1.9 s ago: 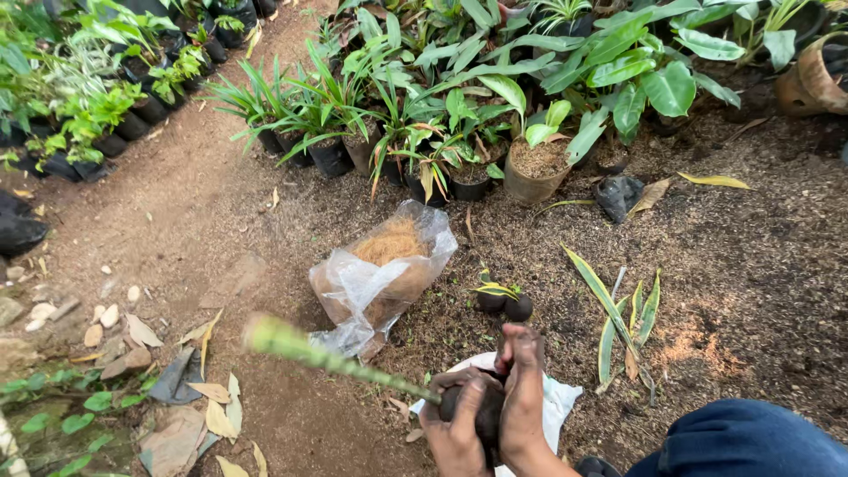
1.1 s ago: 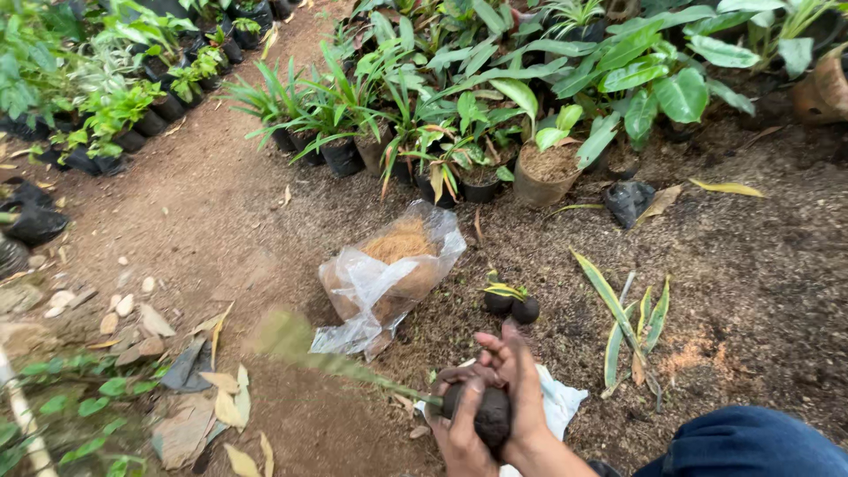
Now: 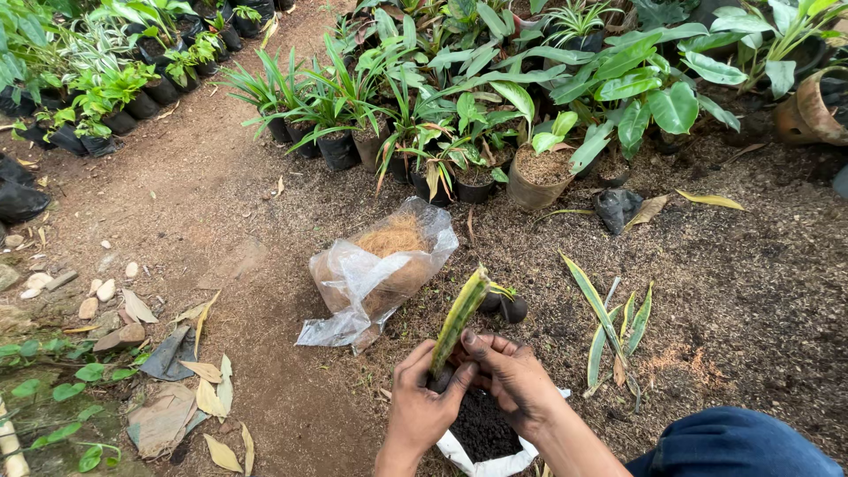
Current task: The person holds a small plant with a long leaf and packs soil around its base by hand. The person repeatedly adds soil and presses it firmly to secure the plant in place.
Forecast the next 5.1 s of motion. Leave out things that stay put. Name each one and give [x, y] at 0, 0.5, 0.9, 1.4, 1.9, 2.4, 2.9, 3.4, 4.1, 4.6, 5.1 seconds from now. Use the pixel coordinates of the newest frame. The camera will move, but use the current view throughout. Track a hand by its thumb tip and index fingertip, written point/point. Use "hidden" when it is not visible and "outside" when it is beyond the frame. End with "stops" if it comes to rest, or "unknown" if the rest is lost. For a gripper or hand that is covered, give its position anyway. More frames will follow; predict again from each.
left hand: [475, 368]/[468, 353] [469, 360]/[463, 333] [465, 362]/[459, 348] [451, 361]/[445, 344] [451, 369]/[449, 345] [458, 363]/[455, 350] [469, 370]/[462, 343] [461, 369]/[460, 353] [453, 363]/[449, 350] stops
right hand: [473, 336]/[463, 346] [476, 343]/[466, 348] [467, 349]/[461, 352] [460, 355]/[460, 355] [466, 362]/[466, 353] [463, 357]/[461, 358] [471, 358]/[465, 359] [467, 363]/[464, 371] [459, 359]/[459, 366] [458, 359]/[458, 358] [458, 357]/[458, 355]

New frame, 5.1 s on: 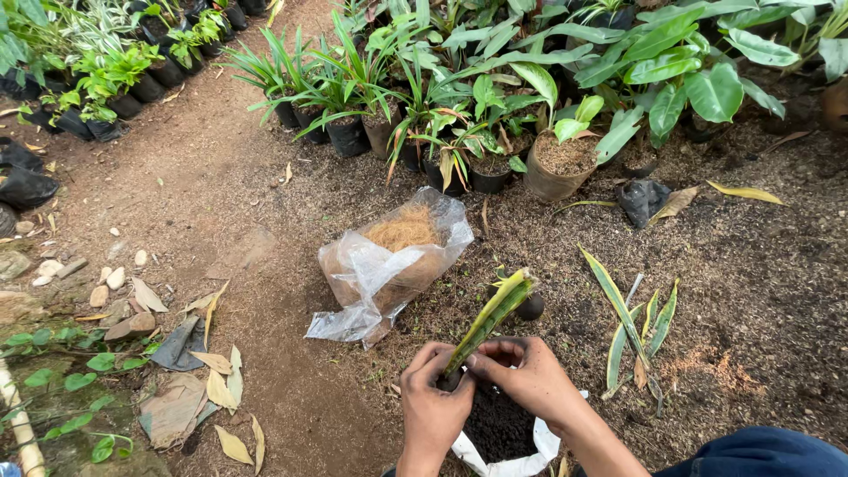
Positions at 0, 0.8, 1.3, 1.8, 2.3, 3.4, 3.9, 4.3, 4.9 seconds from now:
left hand: [470, 369]/[466, 354] [474, 369]/[463, 353] [470, 371]/[464, 350] [487, 373]/[479, 348] [492, 377]/[488, 352] [460, 383]/[449, 340] [461, 368]/[463, 353] [473, 372]/[471, 362] [476, 371]/[471, 356]
right hand: [474, 363]/[474, 360] [478, 365]/[477, 359] [476, 366]/[471, 364] [486, 354]/[478, 332] [490, 361]/[483, 333] [531, 368]/[484, 302] [529, 370]/[482, 303] [522, 375]/[478, 307] [535, 373]/[482, 302]

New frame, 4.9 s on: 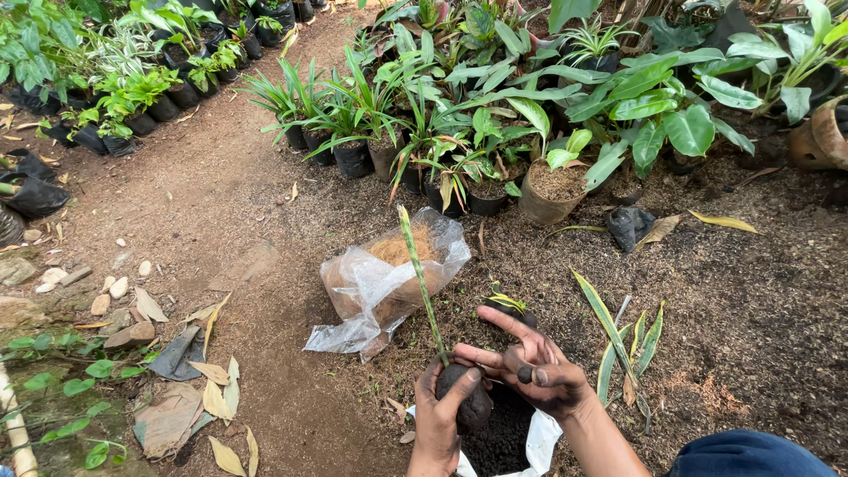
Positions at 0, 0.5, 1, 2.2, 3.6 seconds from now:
long-leaf snake plant with soil ball: [456, 384] [461, 387] [461, 386] [460, 388] [410, 455]
left hand: [475, 373]/[470, 361] [480, 382]/[476, 364] [476, 377]/[476, 364] [396, 375]/[411, 348] [339, 451]/[383, 392]
right hand: [531, 372]/[481, 309] [558, 341]/[486, 309] [536, 330]/[474, 309] [437, 401]/[440, 383] [392, 463]/[400, 418]

